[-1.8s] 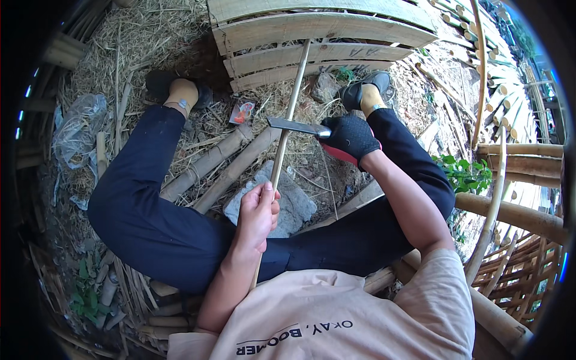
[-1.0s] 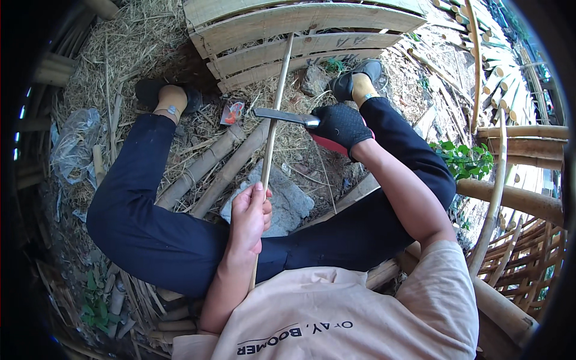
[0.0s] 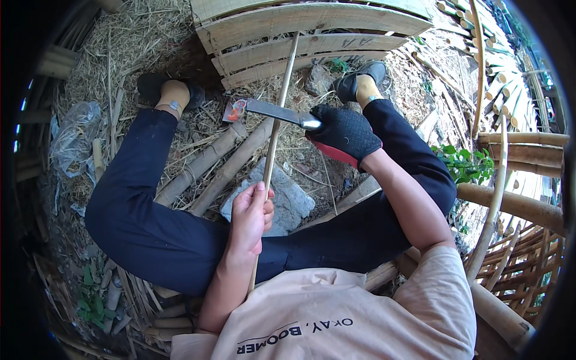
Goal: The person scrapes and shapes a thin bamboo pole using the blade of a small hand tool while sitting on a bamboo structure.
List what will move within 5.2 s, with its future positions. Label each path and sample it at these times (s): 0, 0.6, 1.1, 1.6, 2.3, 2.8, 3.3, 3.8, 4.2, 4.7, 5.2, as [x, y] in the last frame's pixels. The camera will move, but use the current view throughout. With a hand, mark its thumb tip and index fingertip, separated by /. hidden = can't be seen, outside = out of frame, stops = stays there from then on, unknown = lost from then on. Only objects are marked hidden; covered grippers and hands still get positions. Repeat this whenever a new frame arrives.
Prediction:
knife with metal handle: [301, 120] [293, 169] [289, 165] [289, 156] [289, 172] [307, 126] [297, 173] [298, 170] [302, 166] [309, 157] [295, 168]
right hand: [310, 133]/[315, 124] [306, 173]/[313, 161] [307, 163]/[304, 159] [313, 150]/[311, 146] [300, 177]/[305, 167] [323, 137]/[322, 133] [309, 175]/[310, 163] [311, 167]/[311, 159] [311, 164]/[313, 156] [316, 160]/[321, 153] [316, 165]/[314, 159]

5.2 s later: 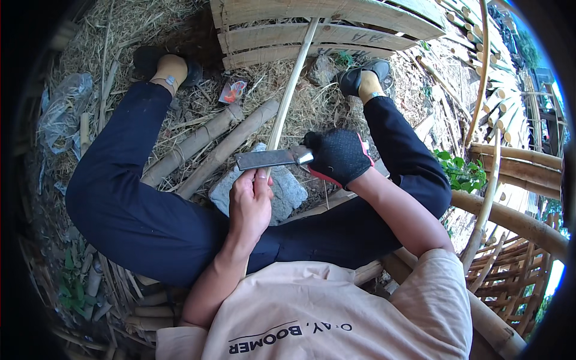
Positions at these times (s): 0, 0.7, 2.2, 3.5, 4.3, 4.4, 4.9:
knife with metal handle: [293, 156] [298, 156] [306, 129] [333, 96] [308, 125] [313, 117] [295, 145]
right hand: [315, 155]/[314, 149] [310, 156]/[314, 150] [319, 136]/[321, 129] [336, 108]/[342, 106] [322, 130]/[324, 125] [328, 120]/[330, 117] [307, 146]/[311, 141]

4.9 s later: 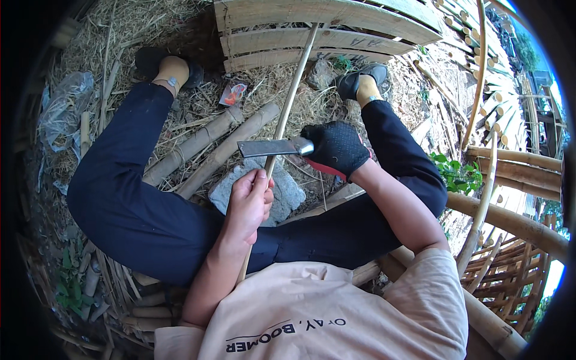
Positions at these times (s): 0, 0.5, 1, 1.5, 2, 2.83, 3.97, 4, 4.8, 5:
thin bamboo strip: [274, 155] [278, 142] [277, 138] [277, 145] [276, 149] [277, 144] [278, 144] [277, 143] [280, 148] [280, 148]
knife with metal handle: [294, 147] [310, 122] [301, 144] [305, 126] [307, 132] [305, 125] [332, 89] [341, 87] [374, 98] [377, 115]
left hand: [264, 170]/[271, 184] [264, 168]/[271, 184] [266, 169]/[273, 184] [265, 169]/[271, 185] [266, 170]/[273, 184] [264, 170]/[271, 185] [263, 168]/[269, 185] [264, 169]/[270, 185] [235, 182]/[212, 155] [237, 213]/[207, 175]
right hand: [306, 148]/[309, 143] [324, 127]/[324, 121] [309, 145]/[312, 136] [319, 129]/[319, 123] [315, 136]/[320, 129] [319, 128]/[321, 123] [338, 104]/[341, 101] [342, 102]/[347, 100] [373, 90]/[359, 102] [382, 96]/[364, 99]

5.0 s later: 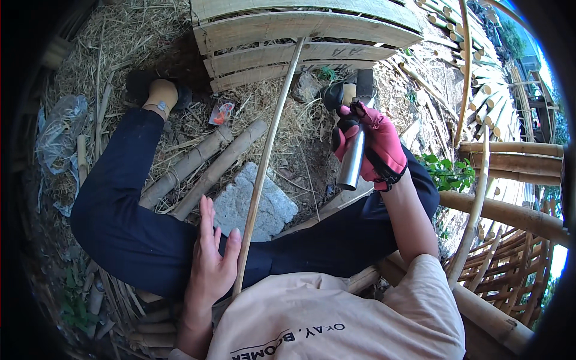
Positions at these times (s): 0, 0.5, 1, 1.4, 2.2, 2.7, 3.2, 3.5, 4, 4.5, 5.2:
knife with metal handle: [358, 126] [357, 135] [363, 141] [354, 150] [288, 177] [298, 144] [333, 113] [289, 180] [292, 172] [296, 170] [323, 127]
left hand: [229, 231]/[199, 196] [128, 287]/[91, 262] [134, 276]/[87, 269] [247, 197]/[260, 209] [256, 203]/[263, 223] [255, 203]/[260, 223] [255, 204]/[261, 224] [256, 204]/[260, 224] [255, 202]/[260, 223] [255, 205]/[259, 226] [256, 206]/[258, 228]
right hand: [362, 107]/[345, 111] [360, 114]/[341, 118] [372, 116]/[347, 117] [349, 156]/[334, 172] [307, 182]/[308, 171] [315, 152]/[318, 146] [334, 128]/[341, 125] [300, 187]/[304, 175] [310, 172]/[311, 164] [306, 176]/[310, 163] [333, 138]/[335, 134]

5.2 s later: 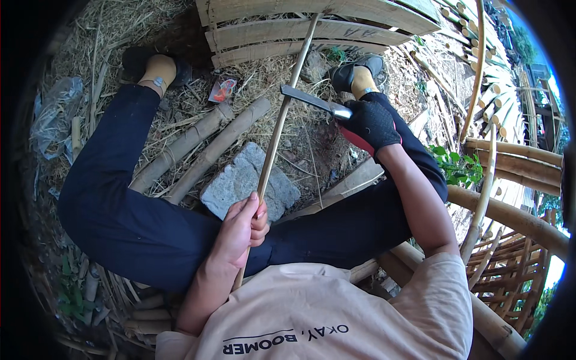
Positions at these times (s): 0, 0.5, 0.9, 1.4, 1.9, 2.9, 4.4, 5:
knife with metal handle: [330, 108] [288, 168] [321, 119] [289, 169] [324, 120] [322, 126] [296, 173] [320, 126]
right hand: [341, 121]/[343, 116] [312, 170]/[312, 162] [339, 131]/[340, 127] [310, 172]/[309, 161] [340, 134]/[341, 129] [341, 138]/[343, 134] [315, 175]/[317, 162] [333, 140]/[337, 135]

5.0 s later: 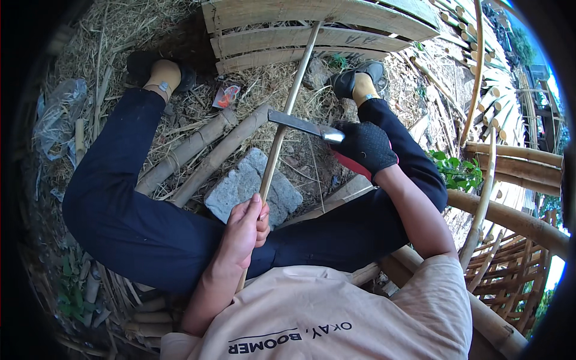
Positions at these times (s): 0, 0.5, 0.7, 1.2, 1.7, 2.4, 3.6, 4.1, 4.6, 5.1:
knife with metal handle: [322, 131] [298, 172] [303, 167] [301, 173] [318, 130] [293, 171] [296, 168] [313, 141] [296, 170] [325, 124]
right hand: [335, 146]/[339, 140] [317, 176]/[317, 162] [323, 163]/[324, 152] [317, 178]/[318, 164] [331, 145]/[334, 139] [308, 177]/[311, 164] [313, 168]/[314, 157] [322, 151]/[326, 143] [317, 172]/[316, 164] [341, 135]/[344, 129]

